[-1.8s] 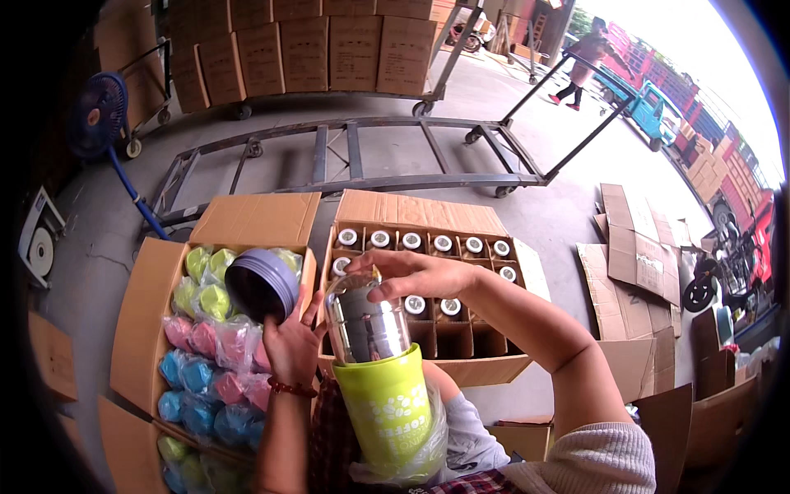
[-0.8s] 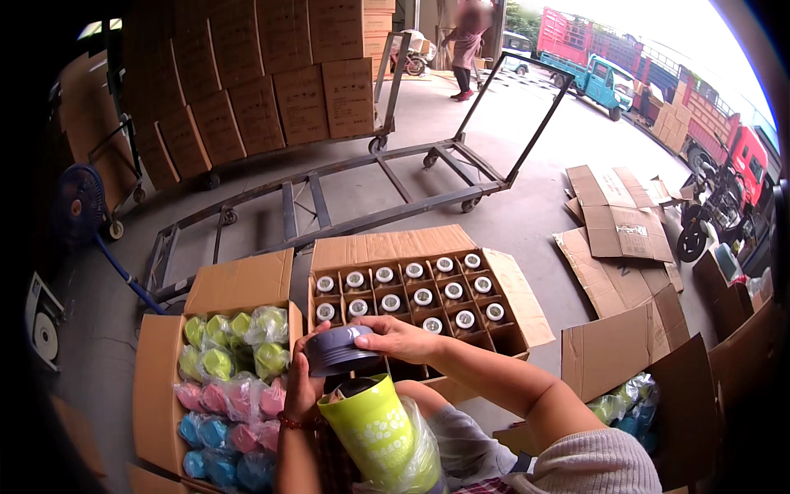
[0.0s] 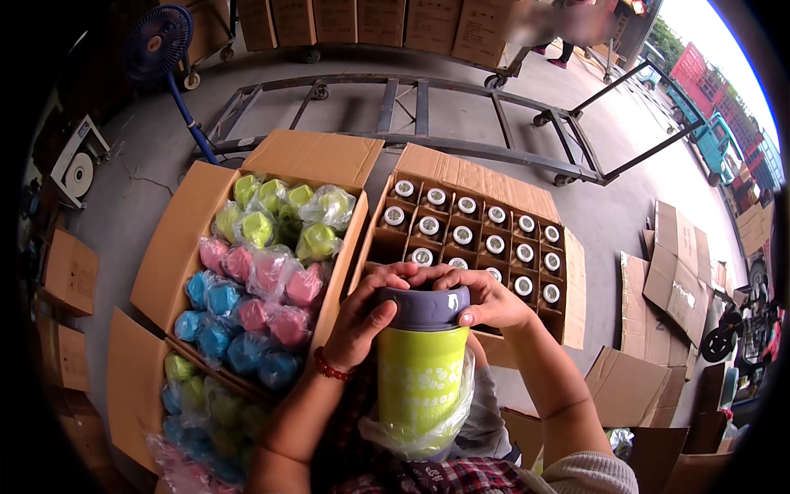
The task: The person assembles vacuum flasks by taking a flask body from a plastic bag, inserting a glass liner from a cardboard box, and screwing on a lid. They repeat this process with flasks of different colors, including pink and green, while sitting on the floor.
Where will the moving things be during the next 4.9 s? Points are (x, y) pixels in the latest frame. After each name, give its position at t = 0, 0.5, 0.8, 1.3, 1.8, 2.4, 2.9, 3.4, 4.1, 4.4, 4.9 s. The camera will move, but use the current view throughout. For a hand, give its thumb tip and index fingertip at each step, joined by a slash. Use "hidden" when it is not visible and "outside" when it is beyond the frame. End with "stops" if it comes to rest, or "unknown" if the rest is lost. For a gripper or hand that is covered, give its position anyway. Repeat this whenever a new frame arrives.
green flask body: (421, 385) (419, 384) (417, 389) (409, 381) (410, 382) (402, 379) (399, 369) (409, 370) (410, 373) (425, 378) (435, 374)
purple screw cap: (422, 305) (424, 311) (403, 311) (411, 308) (415, 307) (401, 307) (398, 309) (416, 307) (412, 310) (440, 312) (446, 309)
clear plastic bag: (420, 432) (420, 435) (415, 437) (409, 433) (410, 430) (413, 432) (429, 414) (436, 416) (446, 408) (453, 407) (462, 396)
left hand: (394, 305)/(408, 290) (425, 305)/(423, 275) (371, 290)/(394, 293) (383, 300)/(399, 295) (386, 297)/(401, 296) (363, 298)/(385, 298) (370, 294)/(383, 294) (393, 304)/(405, 299) (367, 298)/(391, 298) (451, 319)/(443, 302) (467, 321)/(456, 296)
right hand: (458, 324)/(434, 297) (431, 278)/(417, 286) (412, 318)/(421, 292) (436, 286)/(424, 282) (448, 277)/(428, 281) (434, 302)/(434, 298) (434, 281)/(416, 291) (429, 267)/(402, 269) (438, 275)/(414, 277) (429, 253)/(402, 258) (428, 255)/(397, 263)

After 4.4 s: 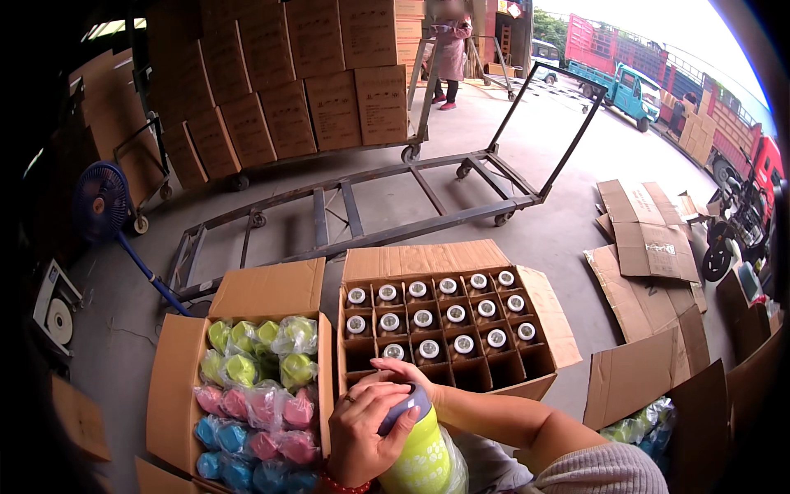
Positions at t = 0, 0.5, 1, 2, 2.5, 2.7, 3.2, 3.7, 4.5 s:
green flask body: (418, 459) (423, 454) (417, 452) outside outside outside outside (347, 471) (248, 350)
purple screw cap: (405, 406) (407, 404) (400, 403) (462, 482) (409, 447) (391, 454) (312, 443) (268, 431) hidden
clear plastic bag: (453, 474) (453, 463) (454, 457) outside outside outside outside (357, 479) (251, 354)
left hand: (407, 415)/(398, 402) (422, 411)/(406, 394) (401, 415)/(396, 395) (477, 492)/(448, 492) (368, 433)/(394, 438) (325, 438)/(386, 444) (361, 477)/(366, 458) (277, 436)/(295, 415) (242, 347)/(217, 329)
right hand: (380, 360)/(360, 370) (379, 362)/(357, 377) (377, 362)/(359, 376) (460, 475)/(455, 451) outside outside (360, 473)/(341, 465) (402, 481)/(372, 457) (283, 349)/(285, 345)

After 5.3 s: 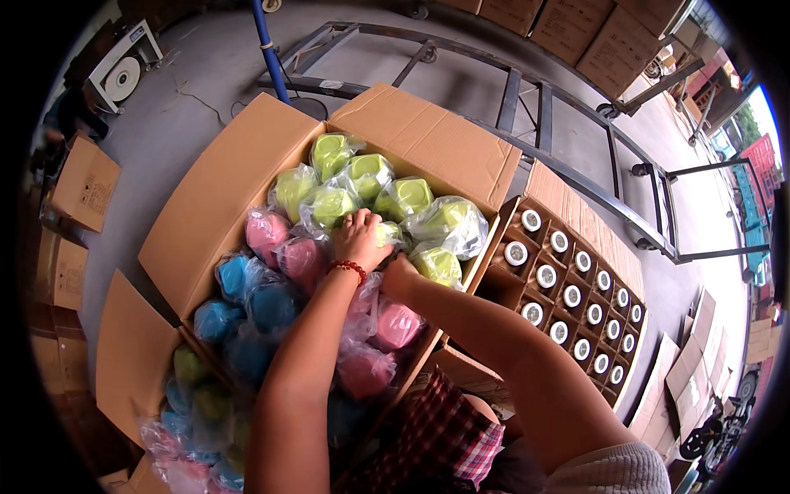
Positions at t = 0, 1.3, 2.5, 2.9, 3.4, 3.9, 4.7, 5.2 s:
green flask body: (384, 235) (392, 255) stops
clear plastic bag: (385, 237) (393, 261) stops
green flask body: (436, 266) outside outside outside (578, 493) outside outside (538, 479)
purple screw cap: hidden outside (616, 462) (613, 462) (609, 451) (618, 452) (593, 447) (604, 418)
clear plastic bag: (436, 268) outside hidden hidden hidden hidden hidden hidden
left hand: (384, 249)/(375, 225) outside/(569, 466) (600, 492)/(623, 445) (599, 491)/(617, 425) outside/(663, 451) outside/(651, 445) (621, 492)/(672, 433) (592, 473)/(623, 383)
right hand: (389, 292)/(391, 288) (596, 482)/(609, 457) (605, 385)/(573, 420) (619, 380)/(581, 366) (583, 346)/(542, 335) (602, 376)/(557, 383) (579, 364)/(532, 379) (608, 337)/(568, 344)

